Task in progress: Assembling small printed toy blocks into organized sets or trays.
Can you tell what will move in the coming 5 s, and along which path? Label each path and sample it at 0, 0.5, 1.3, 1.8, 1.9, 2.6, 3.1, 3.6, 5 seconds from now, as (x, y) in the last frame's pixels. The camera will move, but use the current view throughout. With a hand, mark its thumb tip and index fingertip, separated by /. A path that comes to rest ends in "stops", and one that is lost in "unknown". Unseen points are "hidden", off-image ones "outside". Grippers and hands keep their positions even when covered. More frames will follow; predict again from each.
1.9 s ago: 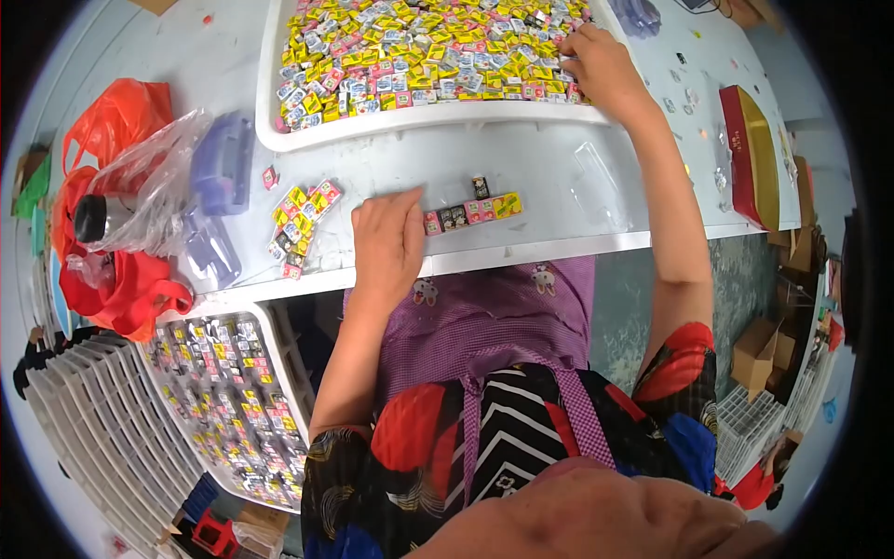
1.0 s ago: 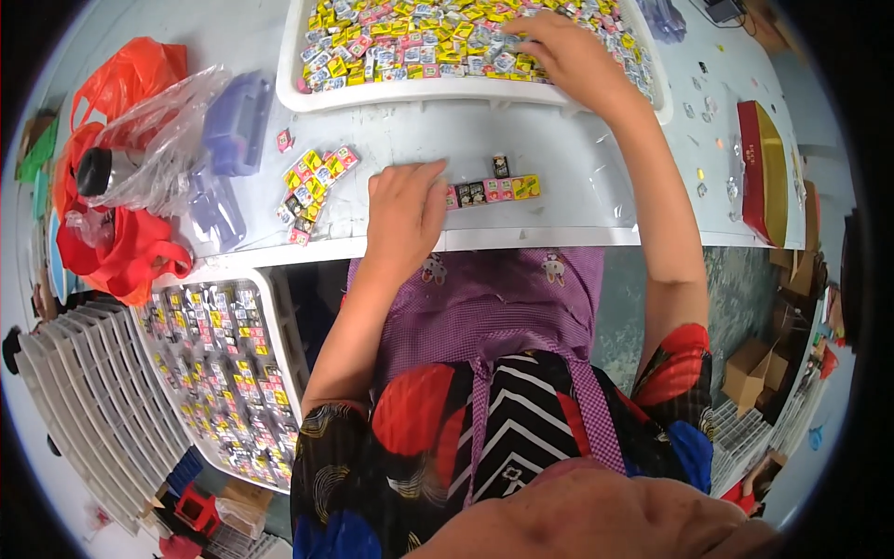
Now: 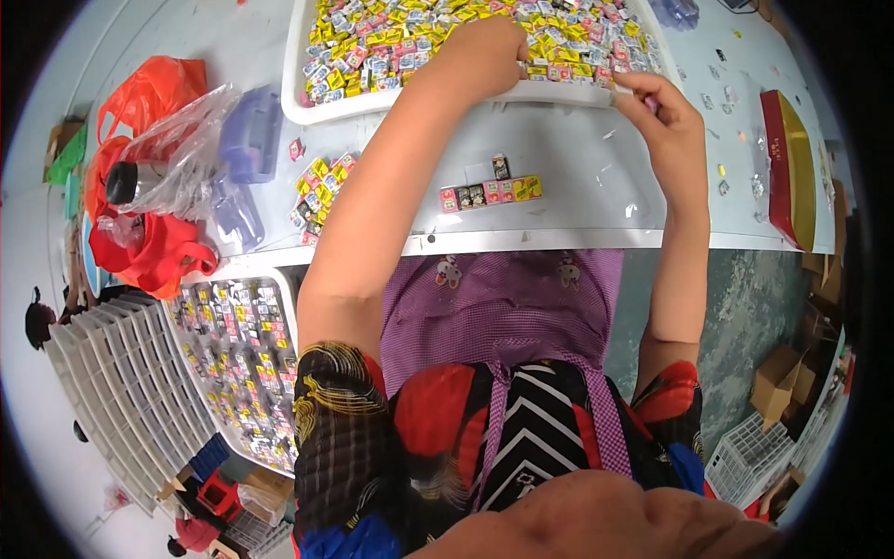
clear tray filled with colored blocks: (490, 193) (490, 193) (492, 192) (508, 190) (499, 189) (310, 199) stops
clear plastic blister tray: (620, 180) (620, 180) (620, 180) (620, 180) (622, 180) (634, 180) (535, 190) (505, 159) (477, 195)
pink printed block: hidden hidden hidden hidden hidden (559, 129) (559, 129) (555, 128) (506, 178)
left hand: (516, 66)/(514, 58) (467, 131)/(467, 117) (477, 167)/(479, 154) (491, 213)/(496, 172) (486, 191)/(489, 152) (296, 181)/(298, 179) (395, 207)/(393, 183) (457, 171)/(464, 146) (549, 92)/(563, 71)
right hand: (614, 100)/(607, 77) (493, 168)/(490, 157) (501, 170)/(490, 153) (549, 139)/(534, 124) (547, 150)/(533, 131) (634, 212)/(642, 178) (534, 250)/(528, 215) (557, 159)/(555, 136) (607, 75)/(612, 54)

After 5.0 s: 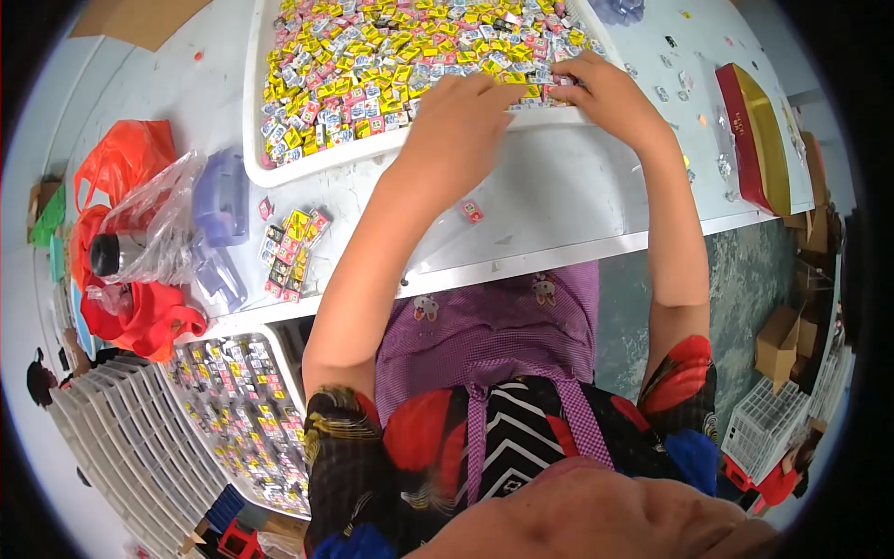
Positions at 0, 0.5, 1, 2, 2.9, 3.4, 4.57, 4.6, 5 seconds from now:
clear plastic blister tray: (446, 232) (446, 232) (446, 232) (462, 224) (448, 234) (448, 234) (463, 240) stops
yellow printed block: hidden hidden (498, 50) (469, 219) (471, 220) (471, 220) (482, 229) (482, 232) hidden
pink printed block: hidden hidden hidden hidden (457, 228) (457, 228) (469, 236) (470, 238) (475, 241)
left hand: (503, 119)/(514, 95) (509, 96)/(501, 82) (489, 61)/(481, 62) (456, 215)/(449, 214) (489, 95)/(483, 87) (468, 104)/(465, 100) (456, 259)/(454, 247) (456, 259)/(455, 247) (448, 245)/(446, 239)
right hand: (559, 89)/(563, 66) (560, 94)/(561, 86) (548, 91)/(544, 79) (487, 202)/(482, 194) (560, 86)/(566, 71) (588, 79)/(587, 73) (501, 221)/(497, 207) (495, 225)/(491, 212) (483, 235)/(479, 221)

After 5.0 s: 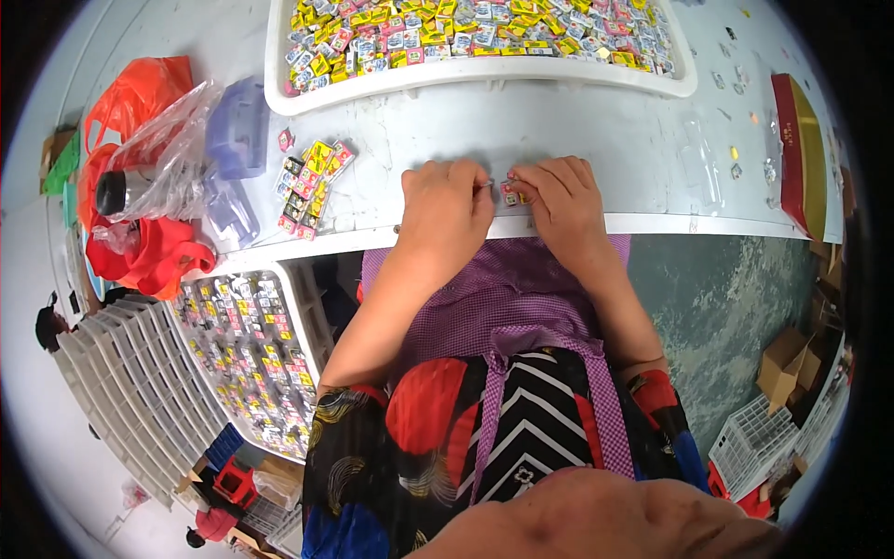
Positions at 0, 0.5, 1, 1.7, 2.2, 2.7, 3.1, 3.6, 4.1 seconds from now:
clear plastic blister tray: (500, 194) (502, 203) (468, 197) (482, 200) stops
left hand: (482, 194)/(480, 187) (491, 203)/(490, 199) (438, 200)/(439, 188) (480, 224)/(477, 200) (429, 74)/(417, 55) (466, 37)/(445, 10) stops
right hand: (520, 188)/(519, 172) (523, 186)/(521, 172) (481, 229)/(476, 212) (540, 197)/(530, 169) (541, 198)/(536, 173) outside outside outside outside

